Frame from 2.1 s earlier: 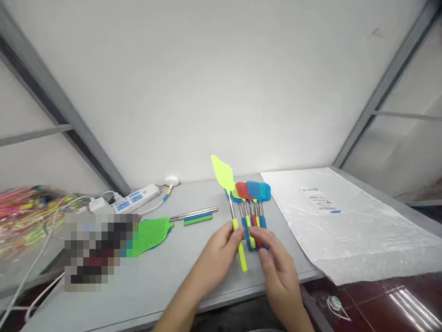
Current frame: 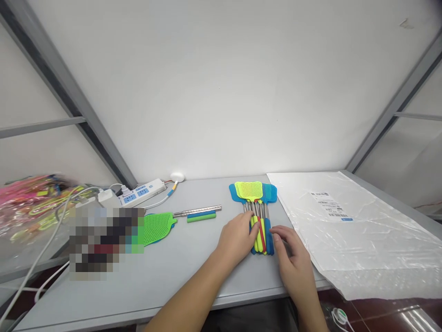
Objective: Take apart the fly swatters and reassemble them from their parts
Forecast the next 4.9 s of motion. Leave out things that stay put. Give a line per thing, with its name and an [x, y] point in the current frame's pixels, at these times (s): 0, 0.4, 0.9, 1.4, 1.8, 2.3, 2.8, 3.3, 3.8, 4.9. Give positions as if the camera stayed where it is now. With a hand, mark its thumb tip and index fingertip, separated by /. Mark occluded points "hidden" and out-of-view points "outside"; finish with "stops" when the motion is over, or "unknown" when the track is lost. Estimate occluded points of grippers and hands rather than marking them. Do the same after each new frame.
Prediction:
yellow fly swatter: [253, 211] [244, 212] stops
green handle grip: [202, 218] [202, 218] [202, 218] [200, 231] [204, 229] [206, 235] [200, 241] [216, 258] [219, 258] [214, 255]
telescopic metal rod: [197, 210] [197, 210] [197, 210] [197, 210] [195, 212] [224, 186] [282, 208] [257, 220] [249, 219] [219, 228]
left hand: [258, 223]/[256, 218] [258, 222]/[256, 216] [204, 229]/[207, 222] [195, 237]/[197, 233] [194, 239]/[202, 228] [200, 240]/[206, 234] [202, 241]/[203, 224] [225, 256]/[229, 257] [227, 255]/[231, 258] [225, 256]/[232, 248]
right hand: [277, 237]/[271, 233] [276, 237]/[271, 233] [255, 245]/[250, 241] [195, 213]/[198, 213] [195, 214]/[197, 210] [218, 193]/[215, 196] [274, 200]/[273, 202] [242, 211]/[234, 237] [229, 216]/[222, 242] [195, 215]/[196, 233]

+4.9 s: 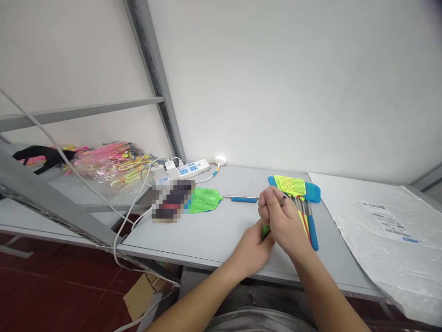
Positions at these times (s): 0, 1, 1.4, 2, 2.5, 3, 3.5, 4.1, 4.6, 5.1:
green handle grip: [265, 230] [265, 229] [260, 229] [263, 247] [262, 241] hidden hidden hidden hidden [256, 232]
telescopic metal rod: [278, 207] [296, 213] [304, 216] [324, 232] [295, 219] [204, 223] [216, 225] [199, 213] [198, 209] [265, 229]
green swatter head: [204, 200] [204, 200] [204, 200] [204, 200] [204, 200] [204, 200] [197, 203] [193, 210] [213, 193] [334, 226]
left hand: [276, 233]/[281, 228] [275, 227]/[278, 223] [221, 189]/[256, 197] [210, 194]/[257, 211] [262, 213]/[272, 232] [194, 237]/[205, 255] [198, 242]/[210, 258] [189, 226]/[198, 235] [194, 224]/[201, 232] [261, 233]/[263, 244]
right hand: [267, 189]/[262, 205] [271, 186]/[266, 201] [328, 187]/[316, 207] [348, 201]/[331, 229] [302, 186]/[292, 209] [195, 216]/[202, 194] [199, 216]/[199, 186] [193, 224]/[197, 197] [212, 190]/[214, 187] [329, 231]/[326, 232]

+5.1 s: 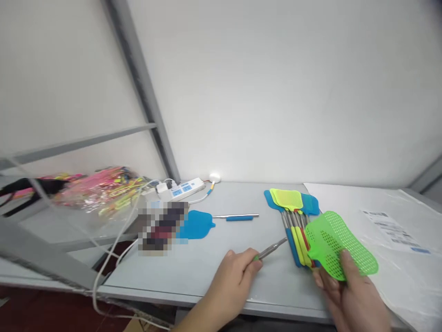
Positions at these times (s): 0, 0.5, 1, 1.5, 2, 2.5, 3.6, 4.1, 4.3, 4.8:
green handle grip: [255, 259] [261, 265] [261, 265] [262, 269] [265, 280] [257, 283] hidden hidden [202, 250] [201, 221]
telescopic metal rod: [268, 251] [275, 261] [278, 261] [279, 265] [282, 274] [273, 275] [295, 284] [310, 270] [308, 266] [330, 260]
green swatter head: [338, 245] [333, 249] [339, 249] [342, 253] [348, 255] [335, 245] [377, 259] outside outside outside
left hand: [261, 260]/[264, 273] [267, 267]/[268, 273] [268, 270]/[269, 269] [269, 272]/[270, 274] [267, 285]/[272, 276] [263, 285]/[265, 300] [263, 298]/[257, 312] [233, 265]/[230, 273] [228, 256]/[230, 256] [323, 294]/[343, 286]
right hand: [333, 253]/[331, 253] [325, 255]/[326, 271] [331, 256]/[330, 272] [333, 259]/[332, 273] [321, 260]/[329, 278] [306, 256]/[317, 281] [323, 260]/[334, 290] [413, 265]/[436, 302] [397, 265]/[412, 301] [384, 258]/[375, 293]

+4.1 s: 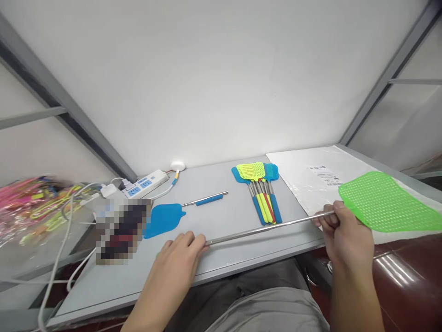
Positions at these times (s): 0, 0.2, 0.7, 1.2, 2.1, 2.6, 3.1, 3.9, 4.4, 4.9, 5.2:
green handle grip: hidden [164, 246] [149, 220] [67, 305] [103, 294] outside [56, 292] [89, 285] [146, 266] [157, 266] [199, 257]
telescopic metal rod: [266, 229] [263, 227] [277, 217] [231, 249] [259, 248] [254, 245] [258, 235] [275, 236] [282, 235] [276, 234] [285, 234]
green swatter head: [387, 202] [387, 207] [431, 223] [328, 221] hidden hidden [403, 199] hidden hidden hidden hidden
left hand: [202, 248]/[201, 256] [193, 242]/[198, 241] [266, 249]/[278, 238] [166, 257]/[186, 278] [195, 250]/[211, 277] [129, 267]/[153, 293] [131, 259]/[144, 275] [143, 258]/[153, 272] [125, 263]/[139, 263] [122, 263]/[134, 273] [163, 256]/[179, 263]
right hand: [330, 202]/[342, 223] [321, 205]/[329, 227] [310, 204]/[306, 231] [257, 225]/[270, 248] [273, 227]/[284, 255] [287, 219]/[301, 248] [319, 202]/[323, 230] [322, 206]/[314, 229] [314, 208]/[319, 232] [314, 207]/[323, 229] [297, 212]/[301, 236]

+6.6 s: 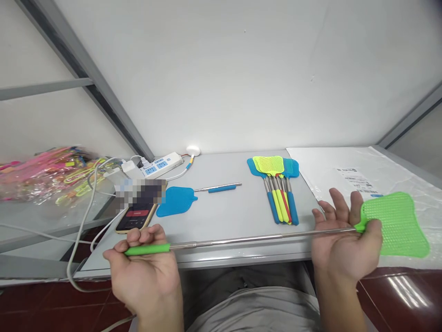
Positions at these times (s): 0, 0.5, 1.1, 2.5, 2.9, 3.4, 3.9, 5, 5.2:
green handle grip: [148, 250] [220, 260] [283, 240] [290, 209] stops
telescopic metal rod: [264, 238] [260, 243] [305, 210] [282, 185] stops
green swatter head: [394, 225] [306, 222] [355, 159] [279, 164] stops
telescopic metal rod: [218, 187] [218, 187] [218, 187] [218, 187] [218, 187] [218, 187] [218, 187] [219, 187] [222, 164]
blue handle grip: [222, 189] [222, 189] [222, 189] [222, 189] [222, 189] [222, 189] [222, 189] [221, 203] [221, 200]
left hand: [108, 251]/[127, 251] [173, 271]/[201, 273] [290, 242]/[290, 254] [269, 186]/[261, 199] [281, 200]/[272, 203] [290, 226]/[278, 208] [269, 202]/[254, 196] [218, 207]/[215, 202] [222, 202]/[219, 200]
right hand: [370, 218]/[347, 193] [287, 217]/[267, 198] [298, 213]/[282, 196] [286, 187]/[285, 181] [286, 187]/[282, 182] [286, 188]/[282, 184] [295, 183]/[291, 182] [224, 188]/[225, 186] [226, 173]/[227, 175]

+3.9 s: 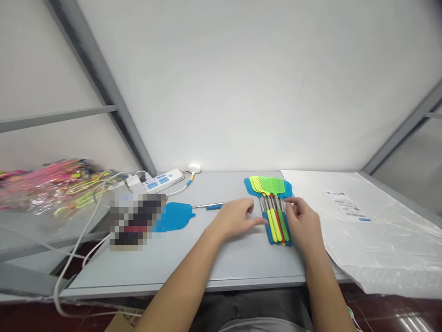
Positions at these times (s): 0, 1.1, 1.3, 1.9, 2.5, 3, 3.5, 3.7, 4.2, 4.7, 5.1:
telescopic metal rod: [209, 205] [214, 205] [218, 185] [218, 190] [222, 193] [223, 201] [217, 205] [240, 195] [211, 205] [184, 207] [172, 197]
blue handle grip: [216, 207] [218, 221] [217, 219] [224, 230] [225, 222] [231, 223] [231, 225] [226, 224] [198, 236] [181, 237] [183, 236]
left hand: [264, 222]/[250, 216] [215, 225]/[213, 220] [220, 220]/[217, 218] [233, 227]/[220, 224] [233, 223]/[225, 224] [235, 224]/[232, 223] [237, 225]/[237, 227] [219, 215]/[228, 223] [165, 200]/[199, 209] [143, 199]/[179, 211] [180, 206]/[198, 220]
right hand: [288, 204]/[285, 203] [222, 206]/[224, 204] [225, 192]/[226, 194] [222, 204]/[219, 201] [229, 210]/[223, 208] [233, 221]/[228, 221] [225, 196]/[235, 204] [248, 164]/[258, 196] [250, 161]/[242, 205] [231, 159]/[226, 207] [176, 170]/[188, 199]

